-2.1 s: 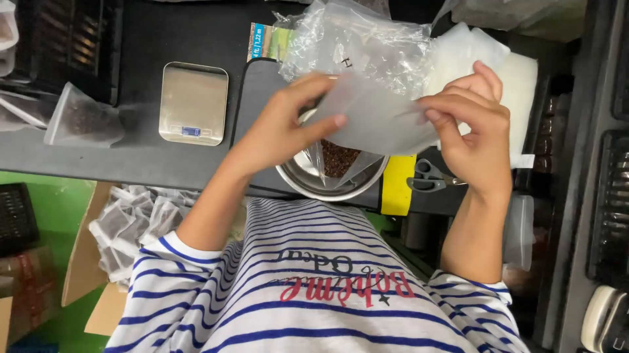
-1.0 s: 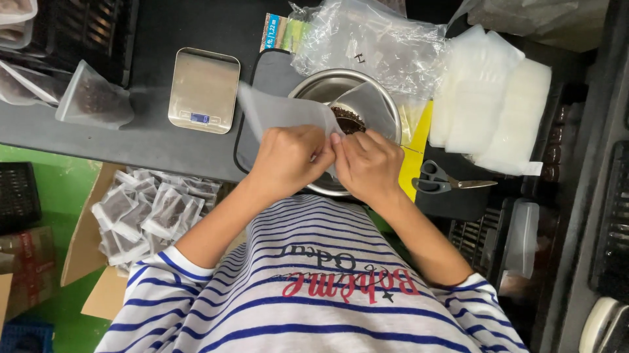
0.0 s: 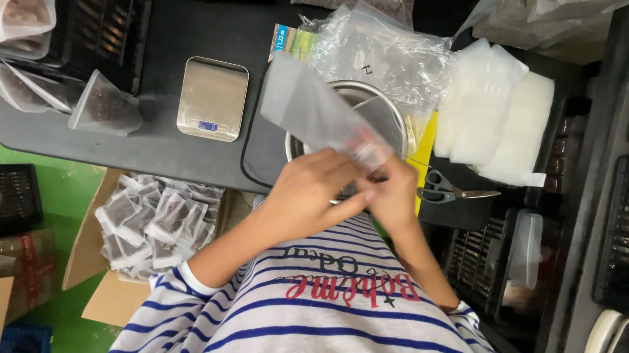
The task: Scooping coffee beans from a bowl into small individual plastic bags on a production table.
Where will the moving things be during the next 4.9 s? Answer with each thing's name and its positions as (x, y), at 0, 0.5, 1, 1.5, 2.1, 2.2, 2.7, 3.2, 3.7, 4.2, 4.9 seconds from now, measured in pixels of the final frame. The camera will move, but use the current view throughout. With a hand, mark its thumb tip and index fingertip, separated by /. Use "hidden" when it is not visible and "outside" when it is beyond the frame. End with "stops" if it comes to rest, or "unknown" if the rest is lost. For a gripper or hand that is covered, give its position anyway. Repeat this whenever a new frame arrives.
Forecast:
frosted plastic zip pouch: (319, 113) (349, 129) (347, 128) (351, 135) (305, 161) (282, 155) (316, 175) (322, 168) (282, 149) (334, 132) (323, 163)
long metal spoon: hidden hidden hidden hidden hidden (405, 157) (377, 131) (391, 151) (417, 150) (456, 150) (371, 143)
left hand: (374, 196)/(360, 182) (290, 99)/(290, 81) (299, 96)/(290, 88) (302, 111)/(296, 114) (317, 195)/(326, 127) (307, 176)/(294, 126) (292, 137)/(322, 147) (291, 133)/(324, 134) (301, 153)/(289, 124) (363, 165)/(356, 90) (328, 138)/(313, 136)
right hand: (352, 173)/(362, 132) (358, 176)/(383, 141) (356, 175)/(380, 142) (361, 179)/(384, 145) (355, 165)/(356, 159) (427, 152)/(451, 144) (372, 135)/(366, 130) (402, 147)/(390, 153) (452, 148)/(436, 149) (492, 145)/(472, 148) (376, 148)/(371, 148)

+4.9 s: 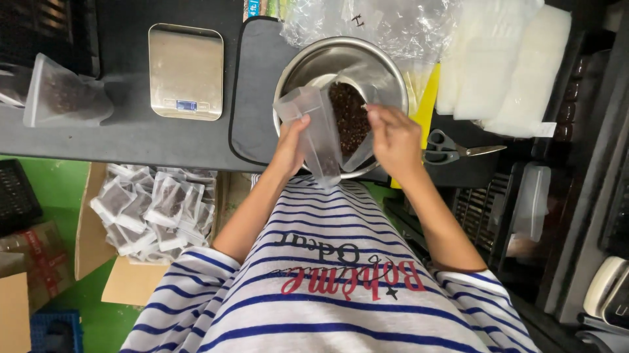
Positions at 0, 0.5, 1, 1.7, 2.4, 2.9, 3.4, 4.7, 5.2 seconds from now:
frosted plastic zip pouch: (314, 132) (309, 129) (312, 130) (314, 133) (302, 134) (301, 138) (302, 137) (292, 115) (283, 105)
long metal spoon: (366, 108) (388, 135) (402, 136) (388, 138) (390, 119) stops
left hand: (317, 104)/(301, 102) (304, 108)/(299, 100) (307, 105)/(301, 98) (315, 104)/(297, 98) (305, 115)/(294, 95) (304, 118)/(297, 93) (304, 121)/(302, 92) (301, 115)/(283, 81) (299, 112)/(270, 64)
right hand: (373, 112)/(366, 112) (396, 131)/(381, 137) (421, 131)/(407, 132) (398, 110)/(387, 103) (378, 97)/(345, 83) (395, 99)/(375, 75) (456, 93)/(402, 80) (429, 224)/(449, 221) (431, 220)/(437, 233)

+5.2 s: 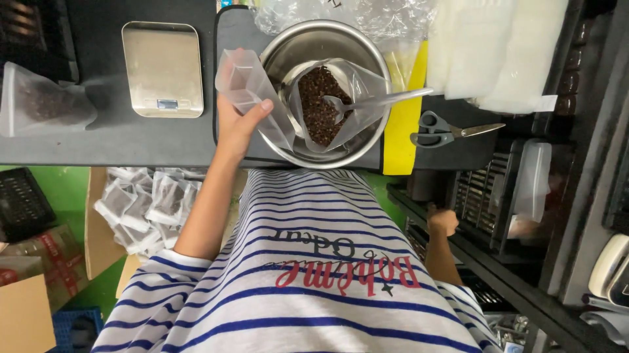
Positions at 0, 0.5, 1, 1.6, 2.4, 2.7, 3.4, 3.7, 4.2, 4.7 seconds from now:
frosted plastic zip pouch: (255, 95) (248, 91) (246, 104) (288, 127) (269, 116) (255, 108) (275, 113) (294, 117) (275, 115) (291, 90)
long metal spoon: (378, 100) (378, 100) (378, 100) (369, 98) (398, 98) (413, 93) (412, 94) (355, 99) (409, 93) (424, 109)
left hand: (269, 102)/(237, 52) (265, 100)/(231, 49) (254, 111)/(232, 63) (274, 96)/(277, 97) (291, 121)/(262, 81) (289, 130)/(255, 67) (295, 125)/(277, 76) (305, 113)/(287, 76) (305, 136)/(262, 71) (342, 112)/(287, 34)
right hand: (432, 205)/(440, 218) (446, 189)/(491, 178) (523, 109)/(483, 83) (359, 100)/(357, 91) (417, 91)/(400, 92) (447, 86)/(431, 89) (414, 108)/(403, 101) (346, 98)/(339, 101) (444, 88)/(428, 92) (455, 118)/(429, 116)

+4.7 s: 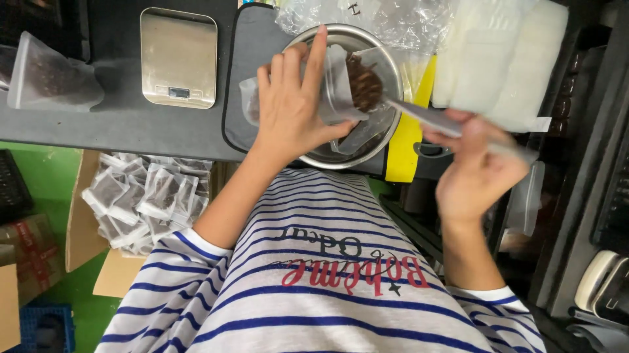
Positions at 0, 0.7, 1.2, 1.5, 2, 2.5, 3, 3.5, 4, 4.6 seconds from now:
frosted plastic zip pouch: (314, 88) (152, 46) (155, 48) (155, 48) (155, 48) (152, 45) (303, 74) (162, 35) (153, 36) (153, 36)
long metal spoon: (432, 120) (426, 140) (349, 95) (362, 119) (423, 115) (439, 116) (407, 109) (445, 132) (362, 107) (411, 124)
clear supply bag of coffee beans: (366, 108) (366, 108) (334, 96) (336, 99) (339, 100) (346, 104) (346, 104) (346, 104) (338, 97) (334, 100)
left hand: (359, 114)/(320, 33) (180, 49)/(113, 20) (295, 88)/(304, 99) (302, 80)/(296, 92) (299, 93)/(310, 91) (188, 36)/(80, 20) (349, 98)/(298, 19) (196, 32)/(116, 2) (294, 94)/(301, 107) (304, 92)/(307, 99)
right hand: (477, 124)/(449, 121) (454, 154)/(442, 144) (341, 103)/(341, 96) (363, 117)/(355, 127) (464, 112)/(448, 114) (485, 119)/(468, 122) (452, 127)/(433, 112) (479, 156)/(467, 140) (356, 116)/(355, 112) (446, 114)/(426, 117)

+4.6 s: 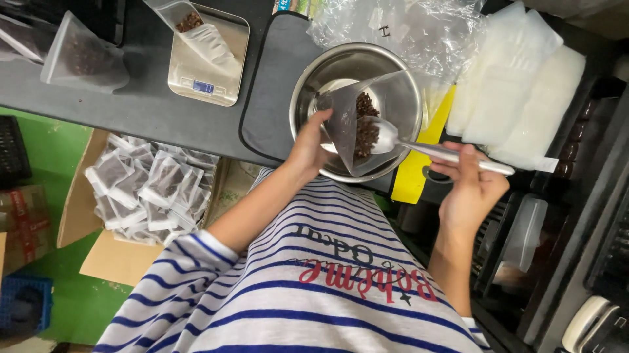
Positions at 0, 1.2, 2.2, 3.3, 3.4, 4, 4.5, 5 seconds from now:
frosted plastic zip pouch: (195, 29) (317, 66) (195, 31) (190, 23) (194, 21) (327, 88) (274, 60) (192, 36)
long metal spoon: (432, 150) (453, 160) (371, 132) (459, 150) (461, 151) (479, 147) (499, 163) (440, 157)
left hand: (332, 105)/(331, 111) (346, 99)/(299, 24) (325, 97)/(342, 115) (220, 16)/outside (218, 17)/outside (349, 113)/(324, 37) (299, 78)/(259, 7) (234, 54)/(167, 33)
right hand: (470, 146)/(450, 146) (470, 225)/(475, 205) (364, 142)/(365, 138) (508, 165)/(485, 161) (511, 166)/(489, 166) (532, 172)/(515, 165) (529, 224)/(527, 201) (469, 178)/(443, 183)

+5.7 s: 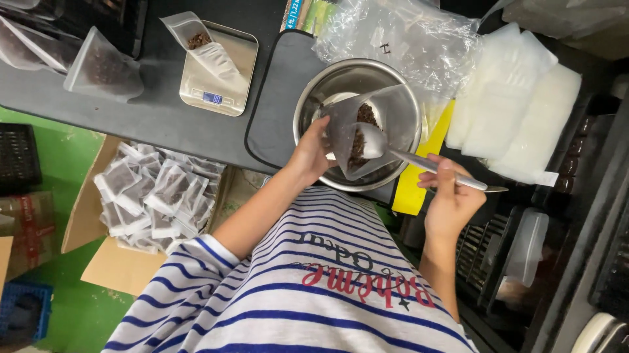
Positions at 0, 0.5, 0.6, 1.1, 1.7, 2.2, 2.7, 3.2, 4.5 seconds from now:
frosted plastic zip pouch: (203, 47) (198, 39) (217, 49) (314, 154) (302, 162) (282, 177) (215, 181) (102, 71) (113, 77)
long metal spoon: (418, 161) (385, 86) stops
frosted plastic zip pouch: hidden hidden hidden hidden hidden hidden hidden (509, 95) (306, 107)
left hand: (330, 110)/(330, 117) (226, 37)/(172, 11) (241, 60)/(216, 35) (326, 172)/(316, 108) (313, 178)/(307, 138) (298, 171)/(292, 176) (208, 168)/(211, 174) (101, 109)/(95, 99) (303, 150)/(298, 143)
right hand: (446, 159)/(432, 159) (441, 172)/(524, 158) (459, 186)/(484, 185) (325, 202)/(360, 125) (314, 178)/(314, 136) (297, 172)/(301, 172) (250, 181)/(259, 182) (506, 113)/(509, 105) (333, 165)/(346, 142)

